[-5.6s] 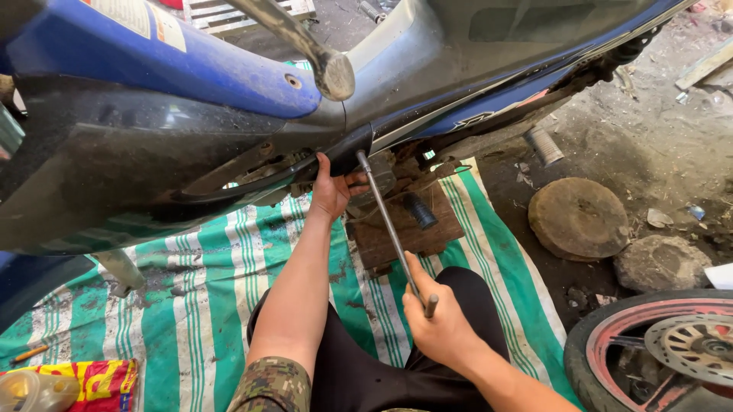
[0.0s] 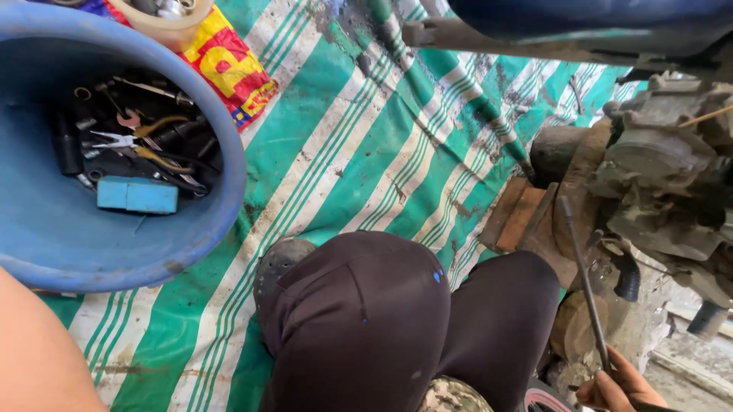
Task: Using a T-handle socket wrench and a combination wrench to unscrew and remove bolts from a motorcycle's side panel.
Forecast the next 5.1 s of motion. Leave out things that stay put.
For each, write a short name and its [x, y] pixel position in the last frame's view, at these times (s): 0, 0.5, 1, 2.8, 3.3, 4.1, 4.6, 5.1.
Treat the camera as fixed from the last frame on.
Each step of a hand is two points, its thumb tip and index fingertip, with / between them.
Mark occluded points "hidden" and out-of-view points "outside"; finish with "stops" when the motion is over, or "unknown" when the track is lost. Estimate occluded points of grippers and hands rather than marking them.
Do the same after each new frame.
T-handle socket wrench: [588, 295] [524, 199] [496, 171] [515, 290] [476, 268] [503, 266] [489, 248] [481, 253]
small combination wrench: hidden hidden hidden hidden hidden [601, 298] [603, 315] [592, 306]
right hand: [605, 377]/[606, 350] [544, 255]/[534, 235] [496, 219]/[493, 200] [519, 316]/[505, 315] [474, 288]/[458, 278] [507, 294]/[495, 295] [486, 290]/[475, 292] [482, 285]/[471, 289]

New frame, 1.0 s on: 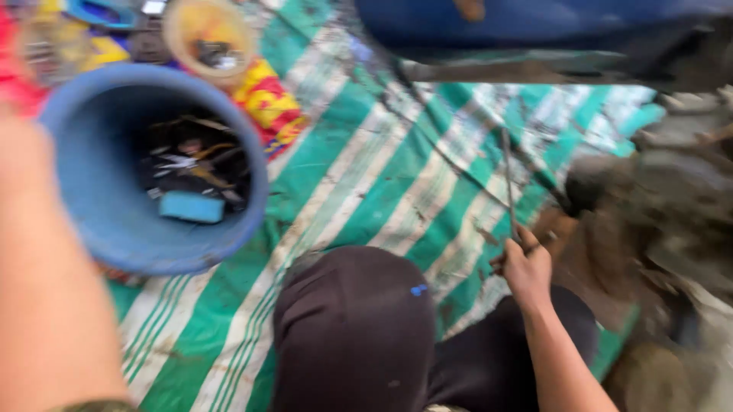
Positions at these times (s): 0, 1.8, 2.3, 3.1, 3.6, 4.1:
T-handle socket wrench: [511, 197] [529, 319] [494, 296] [514, 293] [500, 274] [492, 279]
small combination wrench: hidden hidden hidden [630, 336] [631, 354] [618, 343]
right hand: [511, 245]/[509, 226] [535, 348]/[519, 346] [490, 317]/[475, 305] [523, 324]/[509, 324] [501, 318]/[488, 320] [496, 313]/[483, 316]

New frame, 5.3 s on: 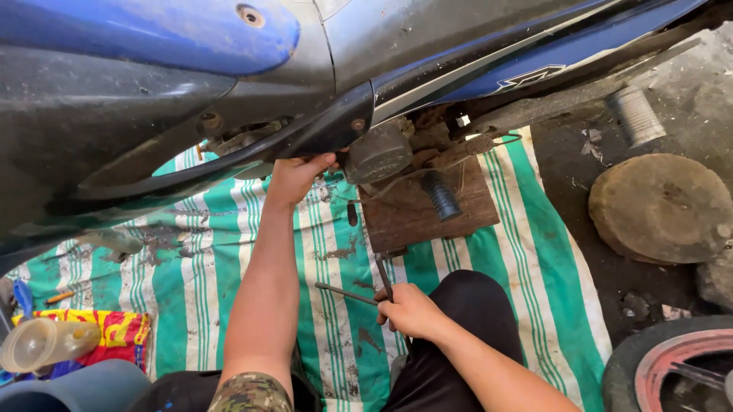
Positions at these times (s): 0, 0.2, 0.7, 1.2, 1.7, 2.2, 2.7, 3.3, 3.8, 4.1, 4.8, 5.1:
T-handle socket wrench: [359, 298] [362, 291] [366, 291] [366, 291] [372, 289] stops
left hand: [330, 159]/[332, 153] [329, 166]/[330, 160] [333, 163]/[345, 150] [340, 157]/[347, 149] [344, 161]/[354, 160] [340, 166]/[357, 149] [349, 159]/[357, 146] [346, 156]/[354, 152] [345, 154]/[353, 146] [342, 160]/[348, 151] [348, 166]/[360, 150] [349, 161]/[356, 142]
right hand: [387, 308]/[377, 309] [387, 304]/[383, 314] [394, 305]/[386, 308] [394, 305]/[388, 317] [397, 303]/[391, 313] [398, 304]/[393, 315] [397, 305]/[397, 319] [399, 301]/[400, 315] [401, 299]/[395, 301] [402, 299]/[401, 314] [398, 299]/[397, 309] [399, 298]/[395, 302]

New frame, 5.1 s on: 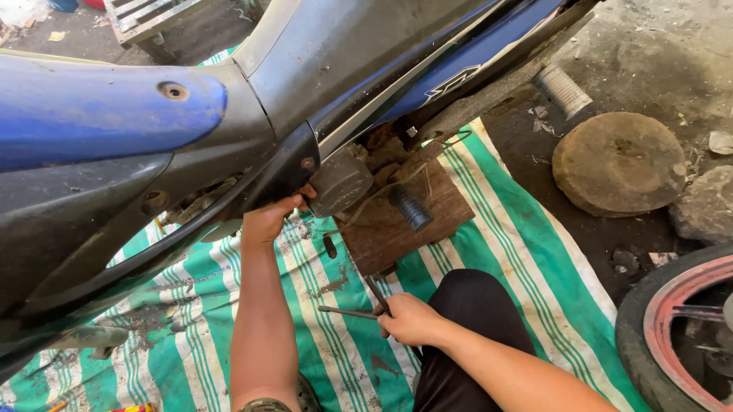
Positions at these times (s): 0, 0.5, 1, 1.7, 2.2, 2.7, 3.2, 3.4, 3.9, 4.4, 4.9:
T-handle socket wrench: [356, 314] [359, 312] [354, 311] [350, 300] [437, 273] [418, 268] [372, 279] [371, 276] [368, 276] [358, 279] [356, 263]
left hand: [299, 199]/[301, 179] [301, 193]/[304, 178] [302, 198]/[307, 180] [304, 195]/[309, 181] [303, 196]/[307, 173] [306, 202]/[309, 178] [305, 191]/[308, 167] stops
right hand: [382, 319]/[380, 324] [383, 317]/[381, 322] [379, 317]/[379, 324] [381, 311]/[376, 315] [506, 339]/[488, 305] [484, 349]/[473, 311] [415, 368]/[406, 325] [425, 366]/[416, 327] [412, 371]/[406, 323] [395, 371]/[387, 317] [420, 384]/[387, 314]

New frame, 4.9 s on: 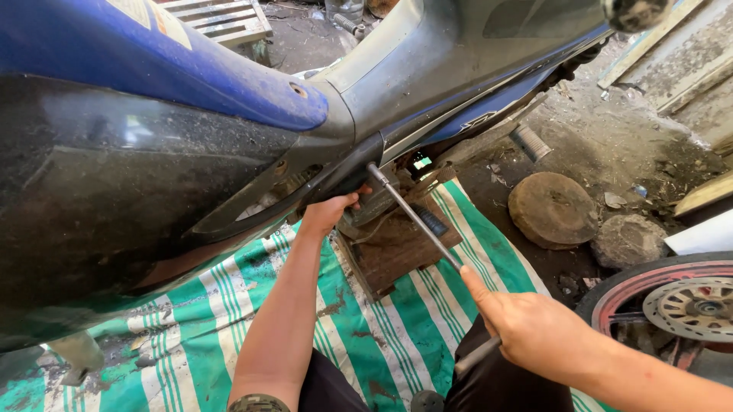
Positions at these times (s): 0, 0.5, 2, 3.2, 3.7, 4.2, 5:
T-handle socket wrench: [434, 238] [447, 241] [450, 236] [452, 227] [453, 226] [452, 229] [451, 234]
left hand: [355, 195]/[361, 177] [358, 192]/[361, 182] [357, 188]/[363, 182] [334, 203]/[335, 202] [333, 199]/[322, 217] [334, 198]/[334, 195] [340, 197]/[341, 194]
right hand: [496, 323]/[468, 270] [497, 313]/[496, 281] [510, 302]/[487, 281] [511, 283]/[493, 252] [513, 282]/[495, 252] [509, 286]/[495, 256] [500, 292]/[488, 261]

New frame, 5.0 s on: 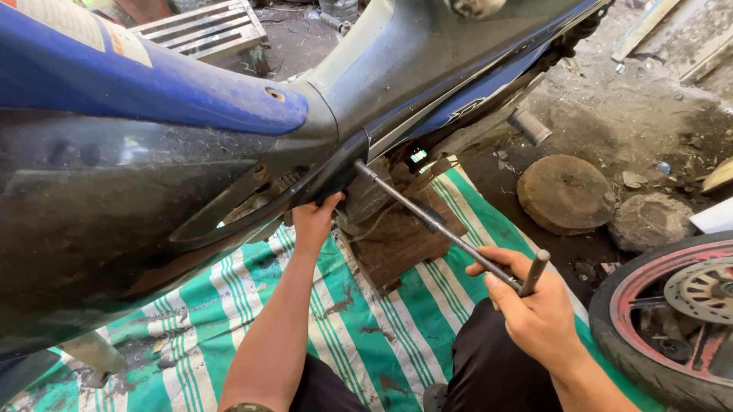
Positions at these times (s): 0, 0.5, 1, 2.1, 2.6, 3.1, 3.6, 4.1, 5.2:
T-handle socket wrench: [440, 228] [436, 231] [439, 233] [424, 230] [420, 231] [422, 228] [422, 229] [417, 237] [417, 238]
left hand: [336, 196]/[338, 193] [338, 193]/[328, 182] [338, 192]/[330, 182] [329, 198]/[322, 187] [328, 198]/[321, 195] [328, 194]/[321, 192] [333, 197]/[326, 217] [340, 194]/[332, 182] [335, 202]/[334, 197]
right hand: [492, 285]/[479, 254] [488, 289]/[476, 258] [483, 287]/[477, 261] [472, 293]/[460, 259] [468, 294]/[458, 260] [468, 294]/[461, 262] [469, 292]/[459, 262] [454, 303]/[452, 270] [453, 303]/[454, 268]

